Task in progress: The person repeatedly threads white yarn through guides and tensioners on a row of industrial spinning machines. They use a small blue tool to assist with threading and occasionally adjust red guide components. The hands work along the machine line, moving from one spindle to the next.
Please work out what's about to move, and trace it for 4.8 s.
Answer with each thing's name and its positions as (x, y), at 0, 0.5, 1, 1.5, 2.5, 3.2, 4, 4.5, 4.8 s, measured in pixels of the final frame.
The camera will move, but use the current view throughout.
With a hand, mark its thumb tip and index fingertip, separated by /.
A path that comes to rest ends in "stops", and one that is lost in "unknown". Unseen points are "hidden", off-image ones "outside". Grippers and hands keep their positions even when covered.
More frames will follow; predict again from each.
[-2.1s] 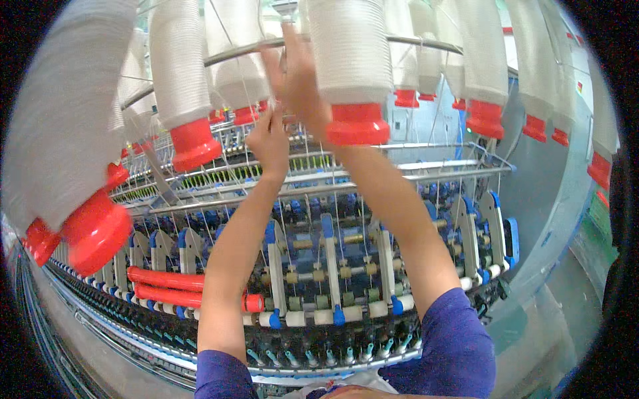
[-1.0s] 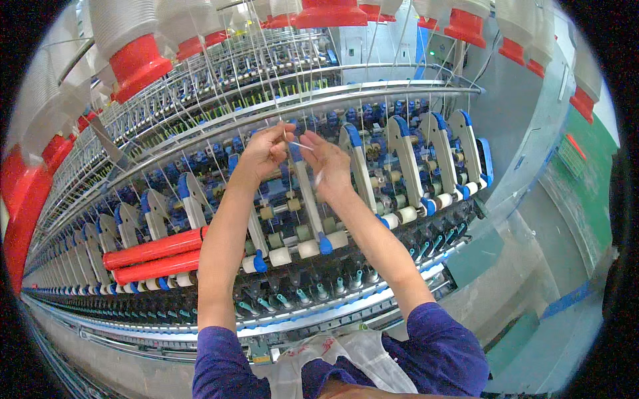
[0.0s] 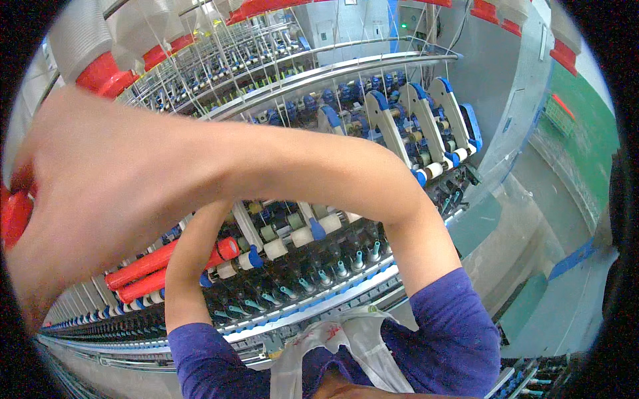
full white roving bobbin with red core: hidden hidden hidden hidden hidden (465, 209) (483, 49) outside outside
piece of white roving: (269, 187) (253, 234) (239, 283) (246, 250) hidden hidden hidden hidden hidden
piece of white roving: hidden hidden hidden hidden hidden hidden (530, 169) (480, 86) hidden
left hand: (256, 183)/(255, 184) (234, 167)/(238, 161) (167, 286)/(164, 276) (260, 259)/(211, 241) (311, 381)/(305, 368) (500, 278)/(498, 278) (530, 165)/(528, 164) (476, 78)/(474, 82) outside
right hand: (44, 286)/(41, 236) (48, 302)/(34, 220) (293, 297)/(296, 284) (286, 216)/(223, 229) (138, 393)/(117, 362) (468, 277)/(482, 252) (464, 113)/(461, 106) outside (416, 13)/(420, 9)

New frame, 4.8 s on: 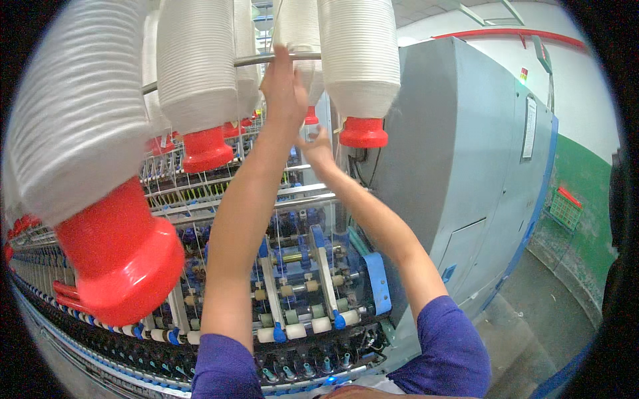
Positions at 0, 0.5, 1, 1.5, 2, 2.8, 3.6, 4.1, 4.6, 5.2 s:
piece of white roving: hidden hidden hidden (317, 240) (339, 275) (352, 307) hidden hidden hidden hidden
left hand: (278, 52)/(286, 52) (311, 234)/(303, 207) (296, 224)/(290, 219) (315, 229)/(320, 233) (306, 245)/(300, 255) (310, 275)/(303, 276) outside outside (318, 360)/(320, 358) (327, 355)/(323, 358)
right hand: (292, 136)/(314, 126) (296, 151)/(292, 151) (277, 187)/(296, 197) (325, 224)/(320, 220) (348, 271)/(341, 286) (359, 304)/(357, 316) (300, 384)/(302, 394) (320, 373)/(317, 380) (348, 383)/(342, 390) (357, 384)/(351, 392)

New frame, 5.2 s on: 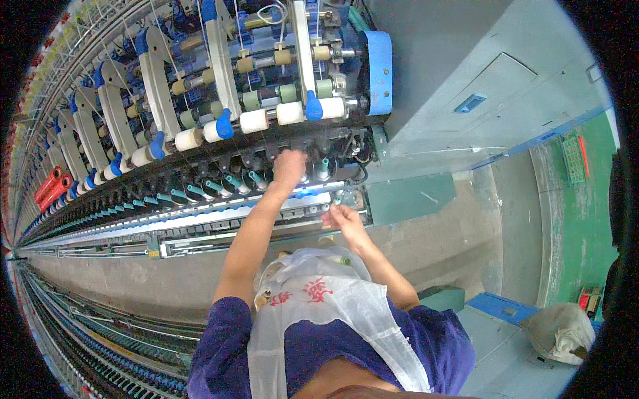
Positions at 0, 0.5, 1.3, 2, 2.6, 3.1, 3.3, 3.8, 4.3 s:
teal spindle tube with white yarn: (304, 172) (304, 172) (304, 172) (304, 172) (320, 196) (342, 228) (331, 222) (298, 203) (272, 208)
left hand: (303, 160)/(298, 164) (301, 232)/(297, 233) (286, 80)/(281, 84) (299, 238)/(297, 233) (304, 181)/(302, 168) (317, 172)/(322, 167) (295, 169)/(305, 166) (281, 186)/(296, 178) (266, 189)/(268, 179)
right hand: (333, 206)/(326, 215) (332, 205)/(326, 210) (328, 193)/(324, 204) (310, 217)/(310, 213) (294, 201)/(298, 195) (313, 217)/(313, 208) (317, 218)/(320, 223) (330, 205)/(320, 203) (291, 209)/(293, 214)

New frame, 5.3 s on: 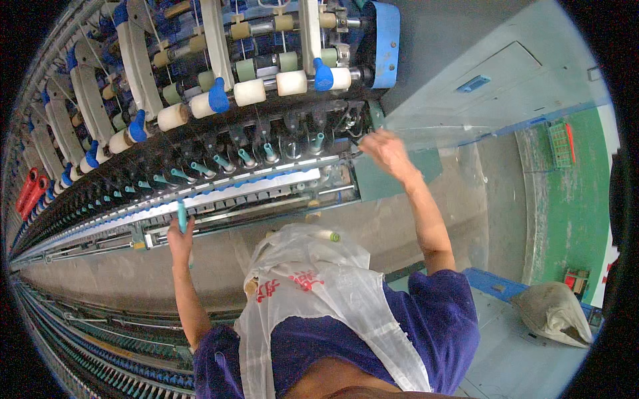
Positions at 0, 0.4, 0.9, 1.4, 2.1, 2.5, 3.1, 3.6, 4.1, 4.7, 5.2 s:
teal spindle tube with white yarn: (183, 217) (192, 240) (213, 221) (299, 139) (262, 157) (262, 157) (262, 157) hidden hidden hidden hidden
left hand: (194, 224)/(190, 219) (182, 220)/(191, 218) (206, 208)/(204, 207) (304, 147)/(296, 136) (302, 199)/(298, 202) (329, 155)/(327, 141) (222, 250)/(226, 245) (140, 282)/(142, 280) (118, 321)/(121, 321) (72, 305)/(73, 305) (61, 305)/(62, 306)
right hand: (403, 107)/(396, 108) (296, 181)/(293, 163) (305, 168)/(298, 156) (295, 117)/(294, 124) (325, 113)/(320, 122) (304, 131)/(300, 117) (330, 125)/(334, 118) (249, 231)/(251, 228) (106, 282)/(104, 277) (86, 256)/(88, 254) (55, 267)/(56, 266)

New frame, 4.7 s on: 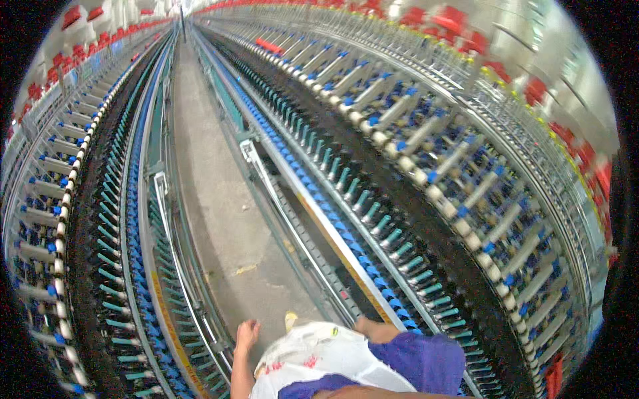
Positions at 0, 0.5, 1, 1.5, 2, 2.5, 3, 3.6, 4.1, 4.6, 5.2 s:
empty red bobbin tube: hidden hidden hidden hidden hidden (269, 18) (274, 40) stops
full white roving bobbin with red core: hidden hidden hidden hidden hidden hidden hidden outside (168, 16) (228, 40) (253, 1)
piece of white roving: hidden hidden hidden hidden hidden hidden hidden hidden hidden (210, 16) (231, 28)
left hand: (258, 322)/(255, 318) (195, 214)/(194, 216) (197, 122)/(197, 124) (200, 101)/(200, 102) (236, 54)/(238, 54) (272, 42)/(279, 37) (280, 43)/(283, 39) (226, 33)/(227, 31) (175, 34)/(176, 27) (211, 10)/(212, 10) (232, 27)/(233, 29)
right hand: (353, 330)/(356, 332) (267, 201)/(268, 203) (257, 165)/(259, 166) (245, 36)/(248, 36) outside (266, 23)/(272, 16) (270, 43)/(276, 39) (139, 8)/(133, 8) (178, 40)/(174, 37) (225, 64)/(227, 61) (261, 18)/(263, 16)

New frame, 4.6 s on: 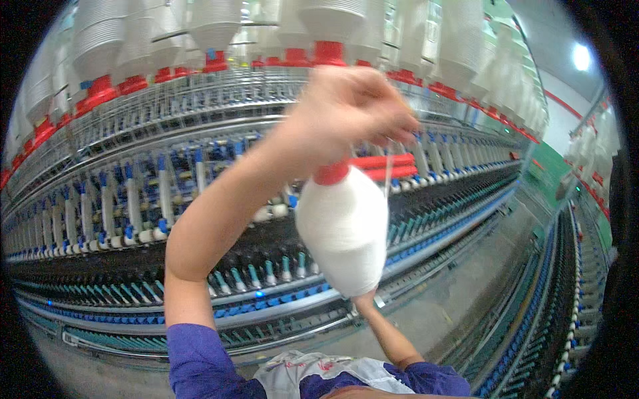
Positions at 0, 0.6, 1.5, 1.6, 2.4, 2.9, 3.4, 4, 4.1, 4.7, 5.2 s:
full white roving bobbin with red core: (342, 227) (204, 74) (200, 23) (200, 23) hidden hidden hidden hidden hidden hidden hidden
piece of white roving: (388, 170) (255, 199) hidden hidden (225, 164) (247, 189) (254, 202) (241, 210) (213, 215) hidden hidden
left hand: (399, 118)/(401, 124) (246, 192)/(250, 197) (203, 42)/(195, 36) (212, 90)/(200, 77) (225, 146)/(228, 149) (232, 169)/(227, 175) (234, 187)/(228, 190) (228, 180)/(225, 183) (204, 229)/(202, 222) outside unknown
right hand: (341, 281)/(349, 269) (220, 129)/(223, 121) (219, 75)/(225, 69) (217, 74)/(221, 72) (233, 137)/(231, 146) (251, 183)/(247, 195) (262, 199)/(256, 211) (263, 198)/(245, 208) (226, 208)/(207, 221) (94, 301)/(97, 314) (49, 301)/(51, 311)

